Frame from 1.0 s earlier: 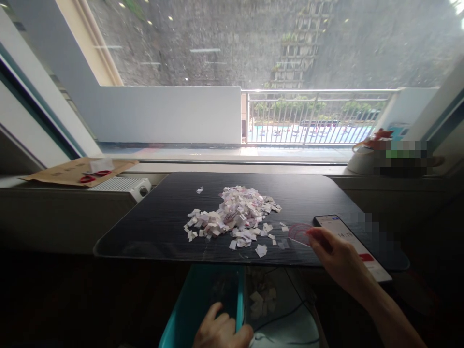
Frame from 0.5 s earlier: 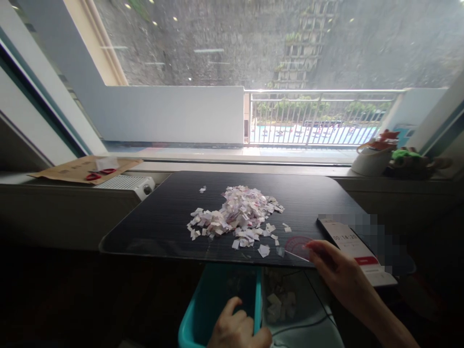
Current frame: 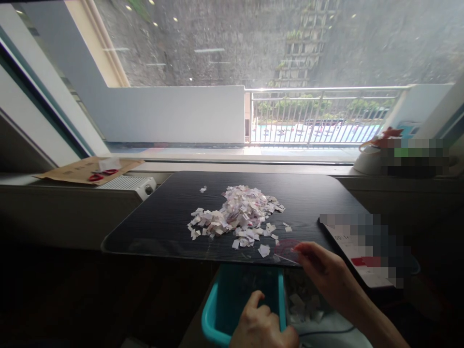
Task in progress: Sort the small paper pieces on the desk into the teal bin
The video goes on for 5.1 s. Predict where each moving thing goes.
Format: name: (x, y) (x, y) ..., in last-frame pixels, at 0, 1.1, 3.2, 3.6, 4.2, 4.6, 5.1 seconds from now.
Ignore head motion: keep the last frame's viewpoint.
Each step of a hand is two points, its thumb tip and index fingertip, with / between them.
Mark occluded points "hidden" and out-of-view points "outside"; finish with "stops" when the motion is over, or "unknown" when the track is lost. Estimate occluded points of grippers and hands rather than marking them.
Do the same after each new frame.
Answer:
teal plastic bin: (243, 304) (242, 302) hidden (186, 310) (193, 311) (236, 303) (240, 301)
pink transparent protractor: (288, 252) (282, 258) (274, 248) (272, 252) (276, 249) (278, 243) (272, 249)
pale grey-green bin: (320, 311) (313, 313) hidden (268, 308) (275, 310) (313, 309) (314, 310)
left hand: (278, 328)/(280, 338) (289, 336)/(277, 330) unknown
right hand: (300, 255)/(295, 252) (296, 262)/(291, 262) (284, 252)/(280, 249) (283, 253)/(279, 253) (289, 251)/(284, 247) (288, 246)/(284, 243) (282, 255)/(278, 253)

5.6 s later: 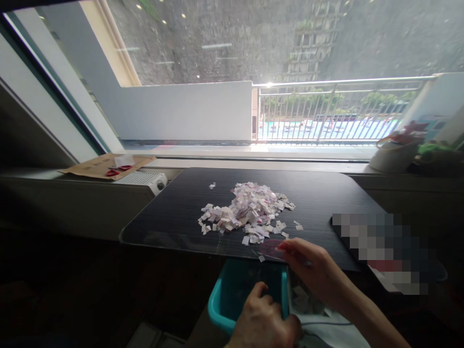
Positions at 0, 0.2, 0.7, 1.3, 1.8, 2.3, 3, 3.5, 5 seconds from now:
teal plastic bin: (249, 295) (247, 295) (247, 297) (236, 295) (220, 297) (217, 300) (220, 298) (220, 300) (215, 299)
pink transparent protractor: (273, 250) (281, 255) (298, 258) (298, 234) (277, 240) (270, 233) (283, 234) (280, 237) (296, 244)
pale grey-green bin: (324, 311) (321, 310) (325, 313) (314, 305) (292, 299) (290, 299) (296, 302) (293, 302) (285, 311)
left hand: (294, 331)/(283, 328) (290, 330)/(283, 327) (293, 324)/(283, 330) (271, 320)/(271, 332) (259, 315)/(253, 328) (258, 324)/(252, 332) (260, 321)/(254, 329) (262, 319)/(254, 329) (262, 333)/(253, 327)
right hand: (288, 253)/(282, 255) (292, 257)/(287, 258) (313, 263)/(308, 259) (308, 240)/(303, 236) (284, 245)/(281, 241) (281, 238)/(278, 235) (292, 240)/(288, 236) (291, 242)/(287, 238) (268, 261)/(265, 263)

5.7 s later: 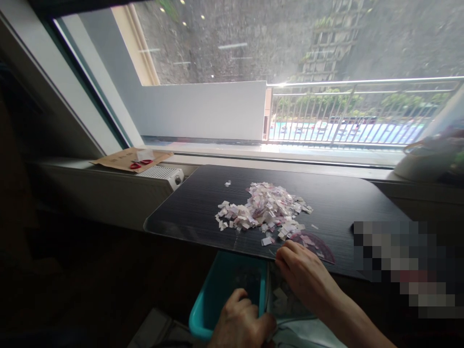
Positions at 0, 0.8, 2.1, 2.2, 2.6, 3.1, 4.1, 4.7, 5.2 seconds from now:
teal plastic bin: (229, 294) (230, 294) (230, 294) (229, 294) (229, 294) (226, 296) (218, 293) (229, 295) (247, 296)
pink transparent protractor: (315, 247) (303, 242) (299, 241) (298, 241) (295, 240) (284, 241) (297, 249) (289, 240) (281, 228)
pale grey-green bin: (299, 311) (304, 310) (304, 307) (304, 308) (304, 306) (302, 305) (294, 304) (308, 306) (325, 311)
left hand: (276, 342)/(265, 331) (271, 340)/(266, 331) (271, 337)/(264, 328) (270, 336)/(264, 328) (273, 334)/(264, 327) (271, 329)/(261, 329) (255, 329)/(256, 330) (265, 326)/(265, 335) (287, 328)/(286, 338)
right hand: (280, 258)/(281, 268) (291, 265)/(292, 265) (303, 247)/(307, 240) (301, 247)/(305, 238) (308, 245)/(302, 233) (296, 243)/(288, 244) (309, 249)/(303, 247) (305, 245)/(296, 241) (293, 235)/(285, 233)

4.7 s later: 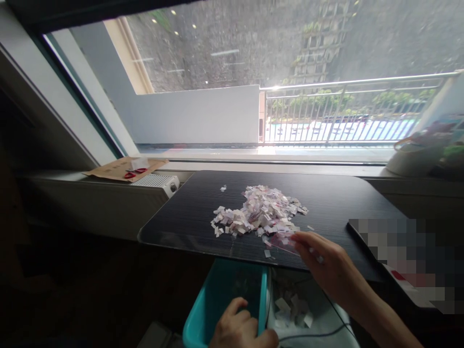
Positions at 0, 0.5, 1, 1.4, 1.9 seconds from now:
teal plastic bin: (226, 304) (245, 303) (250, 302) stops
pink transparent protractor: (285, 243) (276, 231) (269, 251) (266, 255) (278, 256)
pale grey-green bin: (307, 310) (324, 314) stops
left hand: (263, 334)/(264, 343) (287, 335)/(286, 345) (289, 334)/(285, 343) (290, 335)/(284, 343) (289, 330)/(284, 343)
right hand: (300, 247)/(292, 244) (289, 238)/(280, 236) (282, 245)/(274, 246) (281, 252)/(272, 253) (294, 256)/(286, 255)

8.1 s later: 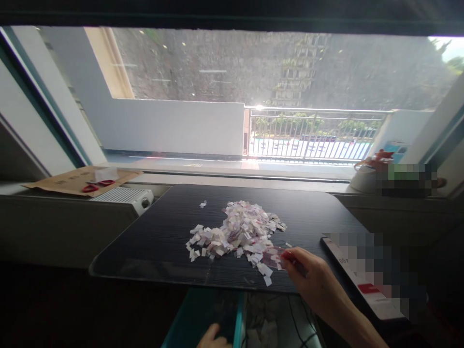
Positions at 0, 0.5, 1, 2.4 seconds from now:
pink transparent protractor: (276, 258) (284, 266) (282, 272) (283, 271)
right hand: (286, 260)/(283, 265) (296, 268)/(291, 272) (295, 275)/(290, 279) (295, 275)/(290, 276)

